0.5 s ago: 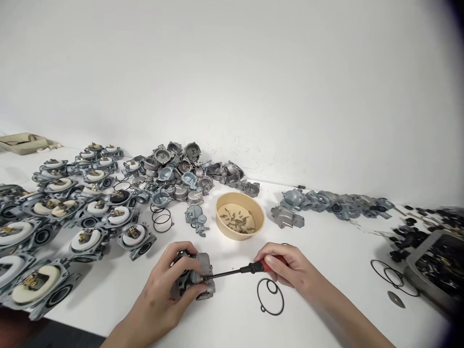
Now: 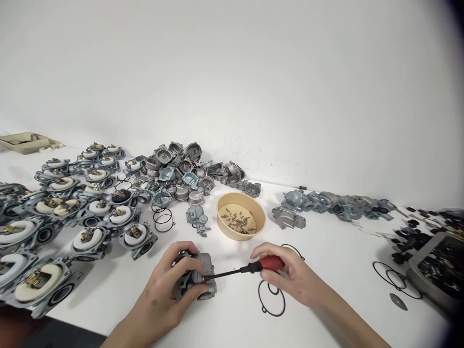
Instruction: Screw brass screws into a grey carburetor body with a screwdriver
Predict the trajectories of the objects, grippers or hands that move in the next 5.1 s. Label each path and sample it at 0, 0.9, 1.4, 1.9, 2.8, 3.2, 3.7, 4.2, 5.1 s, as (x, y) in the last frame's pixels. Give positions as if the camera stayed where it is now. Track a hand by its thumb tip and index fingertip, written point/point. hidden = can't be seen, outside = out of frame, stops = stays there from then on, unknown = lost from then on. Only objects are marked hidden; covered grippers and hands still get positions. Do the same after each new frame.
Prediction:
left hand: (197, 276)/(201, 277) (196, 277)/(199, 279) (201, 275)/(200, 261) (201, 278)/(205, 258) (199, 281)/(206, 263) (197, 278)/(204, 260) (197, 278)/(204, 262) (197, 278)/(205, 261) (190, 278)/(201, 257)
right hand: (258, 264)/(255, 264) (262, 278)/(261, 280) (266, 257)/(254, 257) (262, 244)/(259, 262) (262, 246)/(256, 252) (264, 253)/(260, 262) (264, 249)/(259, 257) (266, 253)/(257, 259) (265, 263)/(259, 261)

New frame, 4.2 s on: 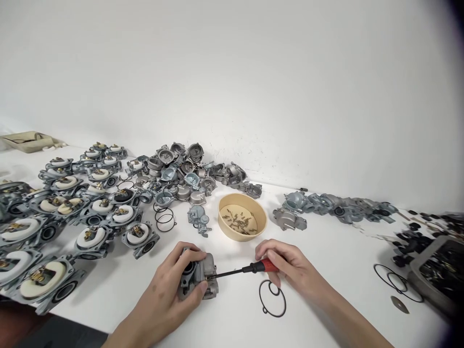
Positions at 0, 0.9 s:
right hand: (267, 253)/(259, 260) (267, 263)/(260, 262)

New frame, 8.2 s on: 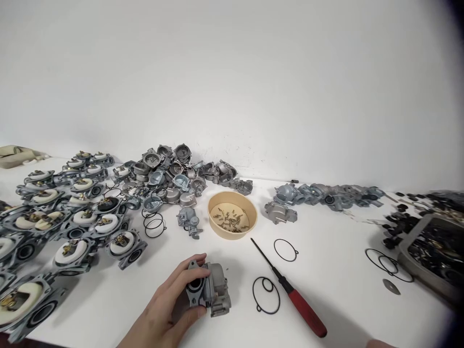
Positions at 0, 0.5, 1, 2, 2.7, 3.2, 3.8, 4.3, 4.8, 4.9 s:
grey carburetor body: (208, 287) (208, 289) (207, 288) (197, 290) stops
red-handled screwdriver: (289, 288) (289, 288) (289, 288) (260, 266) (257, 265) (252, 263) (254, 268) (252, 268) (253, 270) (253, 271)
left hand: (197, 301)/(207, 272) (193, 301)/(206, 272) (193, 302)/(205, 275) (203, 295)/(213, 289) (203, 295)/(211, 287) (202, 293)/(211, 280) stops

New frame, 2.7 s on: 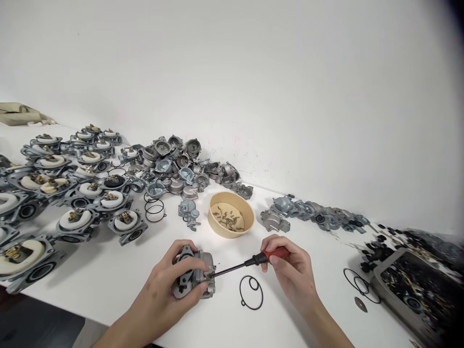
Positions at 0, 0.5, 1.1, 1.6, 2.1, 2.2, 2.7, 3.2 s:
left hand: (198, 279)/(207, 273) (197, 278)/(208, 267) (196, 277)/(206, 267) (196, 276)/(205, 266) stops
right hand: (269, 255)/(267, 254) (262, 250)/(257, 249) (255, 244)/(253, 264) (258, 259)/(251, 257) (256, 249)/(249, 260) (255, 253)/(247, 260) (256, 252)/(252, 261) (258, 256)/(254, 262)

